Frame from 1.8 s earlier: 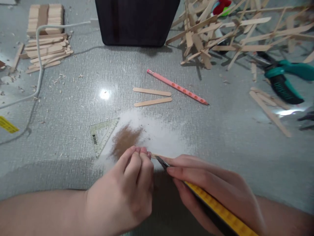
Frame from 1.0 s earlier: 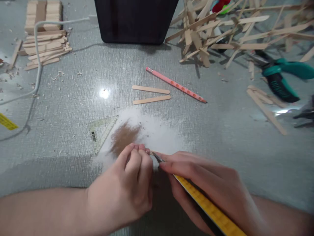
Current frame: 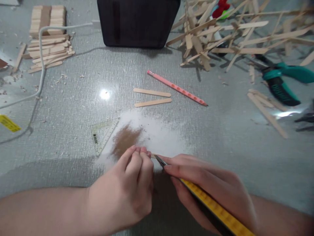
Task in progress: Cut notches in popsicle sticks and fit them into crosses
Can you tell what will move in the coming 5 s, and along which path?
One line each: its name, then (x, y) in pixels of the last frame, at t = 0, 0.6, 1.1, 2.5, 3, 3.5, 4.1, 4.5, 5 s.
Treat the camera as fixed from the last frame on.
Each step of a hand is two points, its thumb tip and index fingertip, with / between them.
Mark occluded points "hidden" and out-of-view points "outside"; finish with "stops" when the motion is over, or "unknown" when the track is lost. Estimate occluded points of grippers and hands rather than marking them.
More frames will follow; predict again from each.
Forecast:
yellow utility knife: (206, 202) (204, 203) (207, 206) (220, 211) (283, 208) (277, 175) (274, 204) (283, 220) (279, 220)
wooden popsicle stick: (154, 156) (154, 156) (154, 156) (155, 156) (161, 160) (175, 155) (183, 165) (179, 178) (181, 181)
left hand: (149, 175)/(153, 158) (148, 177)/(153, 160) (150, 175)/(153, 158) (149, 174)/(153, 158) (142, 156)/(144, 156) (153, 168)/(151, 163) (168, 177)/(174, 171) (173, 192)/(180, 192) (185, 201)/(179, 190)
right hand: (174, 178)/(164, 174) (171, 180)/(162, 178) (170, 183)/(161, 182) (174, 178)/(166, 178) (186, 158)/(181, 157) (198, 145)/(191, 143) (191, 170)/(187, 177) (197, 190)/(189, 190) (191, 192)/(189, 183)

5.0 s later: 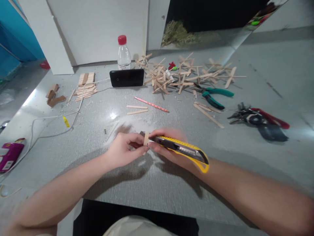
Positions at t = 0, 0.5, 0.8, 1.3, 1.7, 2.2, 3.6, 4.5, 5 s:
yellow utility knife: (179, 147) (166, 138) (166, 140) (188, 142) (179, 145) (169, 148) (162, 147) (153, 151) (156, 154)
wooden popsicle stick: (146, 141) (128, 127) (129, 130) (140, 134) (140, 141) (138, 144) stops
left hand: (147, 149)/(146, 147) (132, 134)/(132, 129) (133, 138)/(134, 130) (134, 137)/(137, 134) (136, 144)/(139, 130) (133, 149)/(145, 139) (136, 153)/(148, 136) (139, 151)/(148, 136) (138, 149)/(148, 136)
right hand: (148, 143)/(149, 141) (149, 135)/(148, 128) (149, 137)/(147, 133) (160, 134)/(156, 131) (155, 138)/(152, 138) (151, 145)/(143, 142) (148, 146)/(137, 144) (144, 149)/(135, 146) (144, 153)/(138, 149)

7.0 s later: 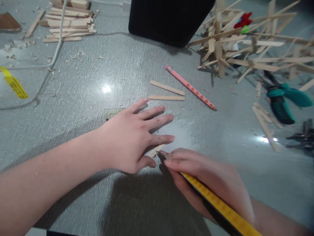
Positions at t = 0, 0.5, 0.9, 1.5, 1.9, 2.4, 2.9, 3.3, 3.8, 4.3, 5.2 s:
yellow utility knife: (212, 200) (214, 200) (203, 203) (206, 206) (212, 204) (208, 208) (229, 204) (220, 202) (217, 206) (221, 204) (221, 206)
right hand: (174, 168)/(165, 169) (172, 170)/(162, 171) (169, 172)/(160, 175) (171, 173)/(160, 176) (171, 169)/(161, 171) (170, 175)/(160, 176) (176, 165)/(168, 167) (174, 166)/(164, 168) (173, 171)/(163, 173) (173, 167)/(163, 169) (174, 169)/(164, 170)

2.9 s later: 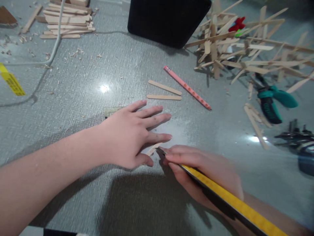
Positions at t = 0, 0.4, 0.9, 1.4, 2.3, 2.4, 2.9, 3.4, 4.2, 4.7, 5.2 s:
yellow utility knife: (222, 197) (213, 196) (210, 200) (214, 197) (214, 199) (215, 199) (205, 199) (219, 203) (265, 188) (258, 181) (259, 181)
wooden popsicle stick: (154, 149) (154, 149) (154, 149) (153, 149) (153, 149) (154, 149) (154, 149) (153, 150) (165, 149) (164, 143) (163, 142)
left hand: (153, 163)/(169, 138) (152, 162)/(169, 139) (151, 161)/(169, 139) (152, 162)/(169, 139) (152, 161)/(168, 140) (152, 162)/(168, 139) (153, 162)/(168, 139) (151, 167)/(168, 139) (158, 159)/(145, 169) (150, 143)/(138, 148) (153, 148)/(146, 144)
right hand: (173, 162)/(165, 163) (171, 163)/(162, 164) (170, 167)/(160, 169) (170, 164)/(160, 166) (171, 166)/(162, 167) (173, 166)/(164, 168) (166, 167)/(155, 167) (171, 169)/(162, 170) (193, 160)/(192, 154) (188, 158)/(191, 155) (193, 157)/(187, 158)

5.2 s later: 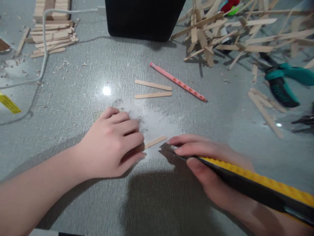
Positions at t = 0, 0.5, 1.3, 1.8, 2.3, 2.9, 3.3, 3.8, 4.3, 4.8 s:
yellow utility knife: (245, 180) (188, 169) (185, 114) (187, 126) stops
wooden popsicle stick: (154, 142) (148, 152) (136, 138) (138, 141) (138, 133) (137, 129) (135, 129) (133, 128) stops
wooden popsicle stick: (154, 85) (154, 85) (154, 85) (154, 85) (153, 112) (152, 191) (138, 187) (133, 176) (128, 168) (134, 173)
left hand: (144, 149)/(138, 146) (130, 138)/(129, 143) (132, 134)/(132, 129) (136, 134)/(135, 127) (135, 135)/(134, 126) (131, 131)/(127, 124) unknown
right hand: (183, 156)/(175, 159) (178, 135)/(173, 135) (194, 108)/(193, 107) (137, 88)/(140, 77) unknown

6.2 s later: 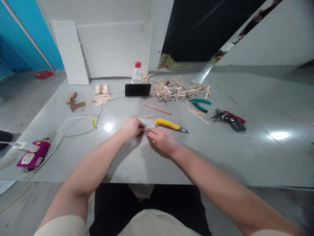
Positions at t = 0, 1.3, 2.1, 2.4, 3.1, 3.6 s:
wooden popsicle stick: (145, 130) (148, 123) (149, 122) (149, 122) (151, 123) (151, 125)
wooden popsicle stick: hidden (162, 130) (162, 128) (160, 127) (156, 127) (157, 127)

